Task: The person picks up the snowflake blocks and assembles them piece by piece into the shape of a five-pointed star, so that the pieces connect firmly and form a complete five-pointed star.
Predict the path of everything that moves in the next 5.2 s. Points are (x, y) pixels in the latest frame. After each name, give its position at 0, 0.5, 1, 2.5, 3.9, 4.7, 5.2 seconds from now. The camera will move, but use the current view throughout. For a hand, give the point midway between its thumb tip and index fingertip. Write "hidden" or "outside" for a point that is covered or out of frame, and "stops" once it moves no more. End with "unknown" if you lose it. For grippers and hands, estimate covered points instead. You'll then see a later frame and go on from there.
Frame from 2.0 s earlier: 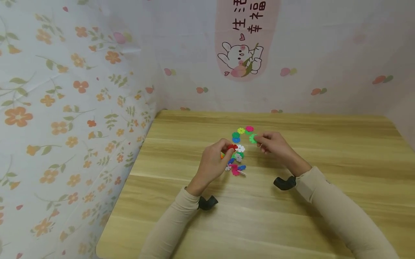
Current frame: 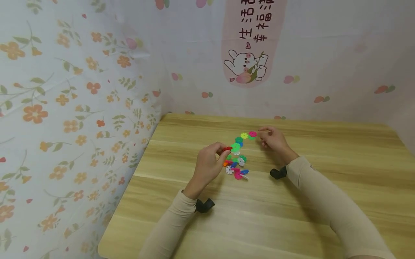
red and white snowflake block unit: (227, 149) (230, 149) (232, 150) (239, 153) (239, 153) (233, 158) (230, 158)
light green snowflake block: (236, 147) (238, 149) (241, 149) (248, 153) (247, 153) (243, 157) (239, 157)
pink snowflake block: (253, 134) (253, 133) (254, 139) (259, 149) (254, 149) (249, 151) (245, 151)
left hand: (232, 152) (234, 153) (236, 153) (243, 156) stops
right hand: (261, 131) (254, 133) (256, 141) (262, 147) (258, 147) (252, 150) (249, 150)

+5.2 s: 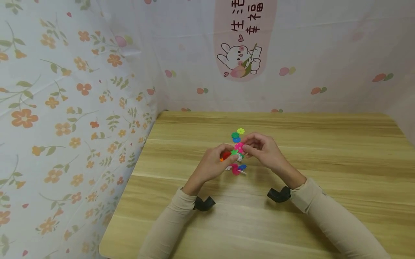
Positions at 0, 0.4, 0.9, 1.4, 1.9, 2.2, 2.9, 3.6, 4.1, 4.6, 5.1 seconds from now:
red and white snowflake block unit: (226, 155) (220, 156) (219, 155) (221, 156) (227, 159) (229, 158) (227, 156) (227, 155) (227, 154) (227, 161) (237, 181)
light green snowflake block: (235, 153) (229, 153) (227, 152) (228, 152) (234, 156) (236, 157) (233, 155) (232, 155) (232, 154) (233, 157) (238, 174)
pink snowflake block: (239, 147) (232, 147) (230, 146) (232, 146) (241, 152) (243, 154) (242, 153) (240, 153) (239, 152) (240, 155) (239, 167)
white and green snowflake block unit: (241, 158) (241, 158) (237, 157) (242, 153) (251, 144) (249, 143) (247, 143) (246, 142) (245, 141) (243, 143) (233, 153)
right hand: (245, 146) (243, 141) (241, 154) (245, 152) (255, 144) (253, 146) (251, 147) (249, 142) (248, 144) (247, 143) (239, 152)

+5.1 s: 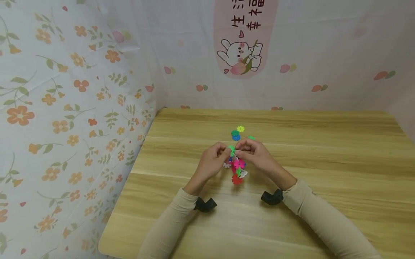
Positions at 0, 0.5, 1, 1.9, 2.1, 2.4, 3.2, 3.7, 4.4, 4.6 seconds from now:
light green snowflake block: (251, 138) (251, 138) (251, 138) (246, 140) (246, 144) (248, 151) (246, 154) (244, 153) stops
right hand: (238, 150) (249, 133) (243, 127) (249, 142) (249, 146) (251, 153) (250, 156) stops

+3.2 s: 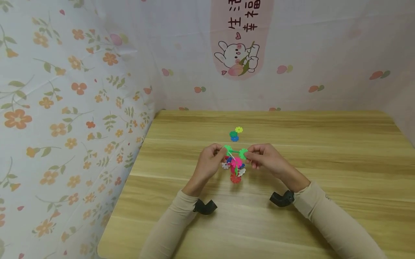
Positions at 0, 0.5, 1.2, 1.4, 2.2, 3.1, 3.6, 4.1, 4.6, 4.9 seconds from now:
red and white snowflake block unit: (235, 178) (235, 177) (234, 179) (235, 179) (236, 180) (245, 181) (235, 180) (221, 178) (218, 179) (217, 180)
light green snowflake block: (236, 171) (236, 170) (235, 171) (236, 171) (236, 172) (243, 174) (233, 173) (219, 171) stops
pink snowflake block: (237, 163) (236, 162) (236, 163) (236, 163) (237, 163) (240, 166) (232, 165) (218, 163) (215, 164) (215, 165)
white and green snowflake block unit: (229, 150) (228, 150) (227, 150) (228, 150) (229, 150) (228, 156) (219, 155) (205, 154) stops
light green snowflake block: (243, 154) (242, 154) (240, 153) (240, 153) (241, 152) (239, 155) (233, 153) (219, 153) (214, 153) (216, 154)
left hand: (228, 152) (227, 152) (227, 152) (227, 153) (228, 153) (229, 159) (232, 154) (217, 152) (214, 154) (215, 155)
right hand: (248, 157) (247, 156) (246, 156) (246, 156) (246, 156) (245, 156) (237, 154) (227, 145) (223, 153) (224, 159)

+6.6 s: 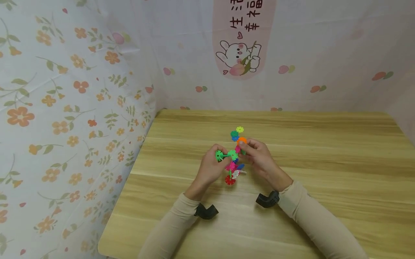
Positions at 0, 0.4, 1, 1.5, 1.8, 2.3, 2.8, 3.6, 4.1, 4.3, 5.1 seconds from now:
red and white snowflake block unit: (230, 180) (230, 179) (232, 178) (234, 178) (235, 178) (237, 180) (242, 184) (242, 192) (241, 184) (241, 183) (244, 177)
light green snowflake block: (230, 173) (230, 172) (232, 172) (234, 172) (234, 172) (235, 174) (240, 177) (236, 187) (236, 180) (236, 178) (239, 174)
pink snowflake block: (231, 167) (230, 166) (233, 166) (234, 166) (233, 165) (234, 166) (237, 170) (229, 180) (230, 174) (229, 174) (232, 171)
white and green snowflake block unit: (220, 155) (219, 154) (221, 156) (221, 156) (220, 156) (221, 157) (224, 167) (214, 183) (214, 179) (213, 179) (218, 177)
light green snowflake block: (233, 155) (232, 154) (233, 154) (233, 154) (233, 154) (234, 154) (235, 159) (223, 171) (221, 166) (221, 166) (224, 164)
orange, pink and green snowflake block unit: (242, 143) (241, 142) (243, 142) (243, 143) (241, 142) (242, 141) (240, 144) (221, 156) (217, 151) stops
left hand: (231, 156) (231, 155) (232, 156) (233, 156) (232, 155) (234, 156) (233, 156) (222, 157) (218, 153) stops
right hand: (243, 145) (241, 142) (242, 143) (241, 143) (241, 144) (243, 144) (241, 143) (237, 138) (238, 129) (236, 131) (244, 140)

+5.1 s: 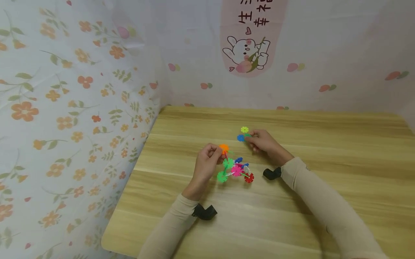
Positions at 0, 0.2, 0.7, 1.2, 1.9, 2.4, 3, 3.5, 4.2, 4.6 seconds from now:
red and white snowflake block unit: (249, 178) (254, 177) (267, 179) (268, 182) (255, 186) (240, 181) (233, 181) (239, 184) (251, 185) (252, 180)
light green snowflake block: (244, 174) (247, 174) (261, 177) (262, 179) (249, 182) (234, 178) (227, 178) (232, 180) (244, 181) (246, 178)
pink snowflake block: (237, 170) (240, 170) (252, 174) (253, 175) (242, 177) (227, 175) (218, 174) (224, 176) (236, 177) (237, 174)
white and green snowflake block unit: (222, 177) (226, 177) (238, 181) (239, 183) (227, 183) (213, 182) (205, 181) (210, 182) (221, 182) (223, 181)
light green snowflake block: (229, 164) (232, 164) (243, 166) (243, 168) (233, 170) (218, 168) (210, 167) (216, 169) (228, 169) (229, 168)
orange, pink and green snowflake block unit: (224, 149) (226, 148) (235, 151) (237, 152) (230, 153) (211, 153) (204, 153) (209, 153) (222, 153) (222, 152)
teal snowflake block: (247, 136) (251, 142) (254, 155) (252, 159) (242, 161) (226, 158) (218, 157) (224, 158) (238, 159) (237, 157)
white, pink and blue snowflake block unit: (237, 163) (237, 163) (237, 163) (237, 163) (237, 163) (237, 163) (237, 163) (237, 165) (248, 147) (249, 150)
left hand: (224, 151) (227, 150) (235, 154) (237, 155) (235, 155) (223, 156) (214, 155) (220, 156) (233, 158) (234, 157)
right hand: (249, 139) (253, 144) (257, 158) (256, 161) (247, 162) (248, 148) (239, 156) (240, 165) (250, 151) (248, 151)

